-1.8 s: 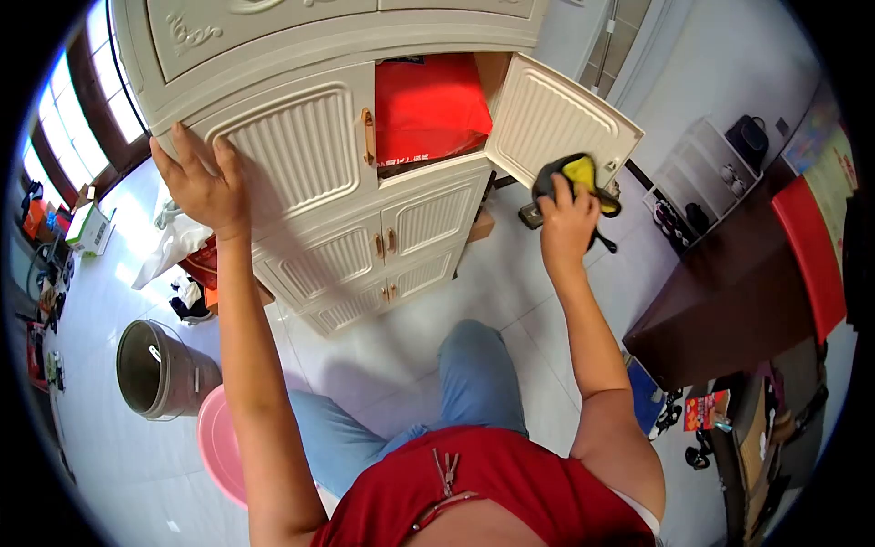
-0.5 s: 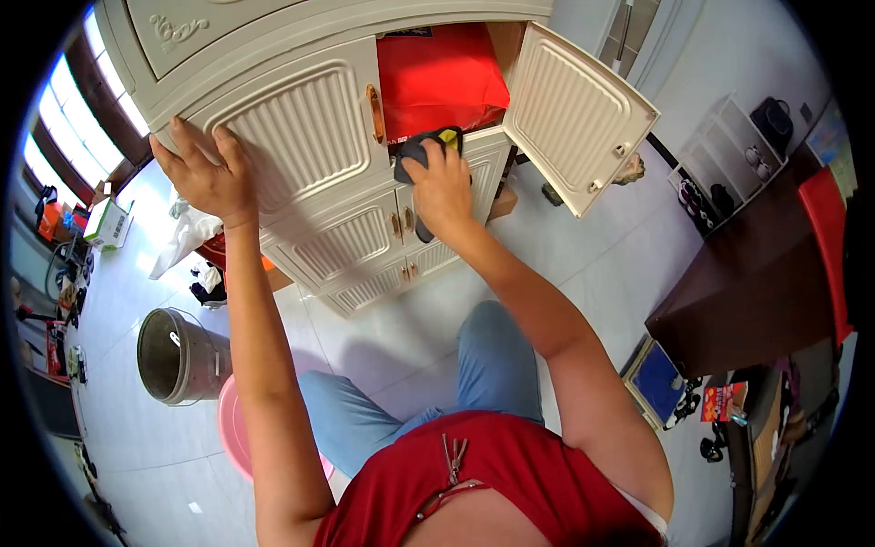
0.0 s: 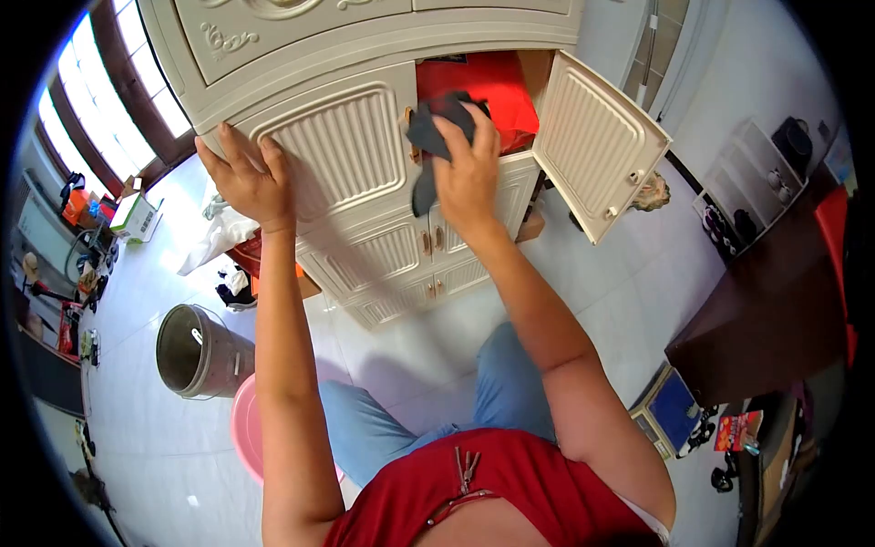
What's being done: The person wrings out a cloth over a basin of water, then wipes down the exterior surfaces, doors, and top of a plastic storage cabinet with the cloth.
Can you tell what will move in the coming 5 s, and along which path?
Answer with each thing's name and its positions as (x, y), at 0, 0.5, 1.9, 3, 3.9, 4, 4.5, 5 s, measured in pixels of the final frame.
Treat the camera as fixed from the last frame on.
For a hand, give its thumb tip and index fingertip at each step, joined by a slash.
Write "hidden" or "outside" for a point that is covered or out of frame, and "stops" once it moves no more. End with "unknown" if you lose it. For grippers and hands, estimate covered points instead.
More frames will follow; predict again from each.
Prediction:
dark gray and yellow cloth: (440, 130) (387, 207) (286, 118) (347, 201) (402, 203) (454, 195) (454, 195) (454, 214)
left hand: (265, 136)/(221, 124) (264, 140)/(219, 124) (247, 167)/(201, 141) (217, 184)/(204, 141) (252, 162)/(217, 151) (255, 163)/(217, 154) (265, 162)/(216, 161) (274, 160)/(215, 161)
right hand: (442, 153)/(437, 121) (396, 195)/(388, 176) (300, 107)/(279, 86) (351, 231)/(325, 231) (402, 233)/(376, 228) (448, 214)/(425, 201) (454, 207)/(443, 182) (457, 224)/(463, 194)

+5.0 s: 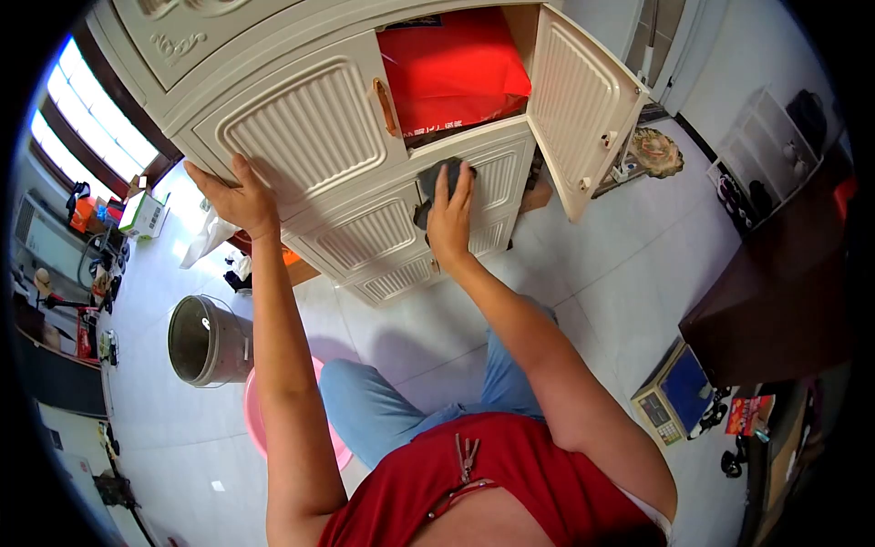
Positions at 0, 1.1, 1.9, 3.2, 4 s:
dark gray and yellow cloth: (440, 187) (503, 175) (375, 177) (400, 205) (467, 165)
cream ribbed cabinet door: (581, 109) (484, 84) (474, 71) stops
cream ribbed cabinet door: (304, 129) (293, 132) (244, 242) (280, 197) (306, 138)
left hand: (240, 152)/(188, 161) (396, 112)/(381, 117) (250, 312)/(269, 308) (345, 250)/(338, 252) (403, 115)/(380, 119)
right hand: (444, 197)/(448, 165) (512, 194)/(512, 147) (372, 201)/(352, 188) (417, 214)/(389, 202) (492, 172)/(460, 137)

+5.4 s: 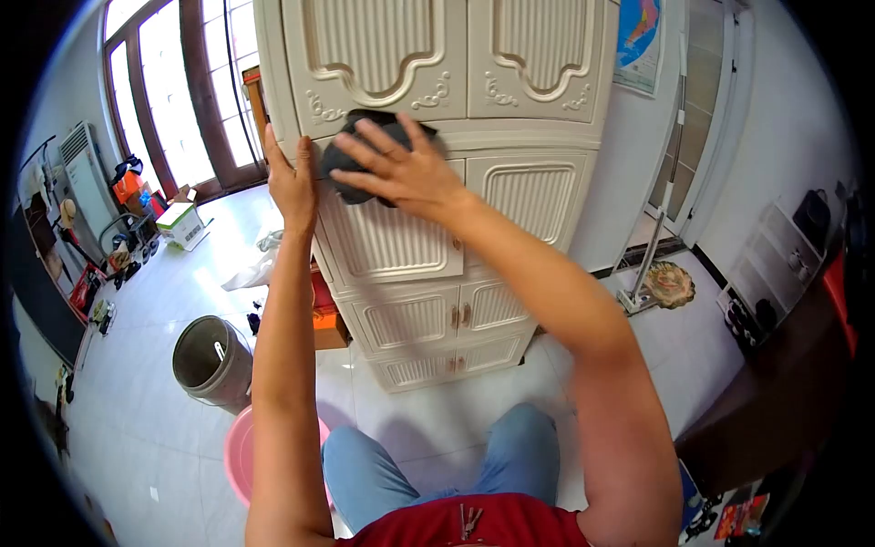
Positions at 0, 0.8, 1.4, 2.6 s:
dark gray and yellow cloth: (366, 155) (387, 114) (358, 143) outside
left hand: (302, 138)/(270, 128) (297, 144)/(276, 137) (290, 149)/(276, 138) outside
right hand: (381, 174)/(340, 166) (393, 136)/(357, 121) (357, 175)/(328, 156) outside

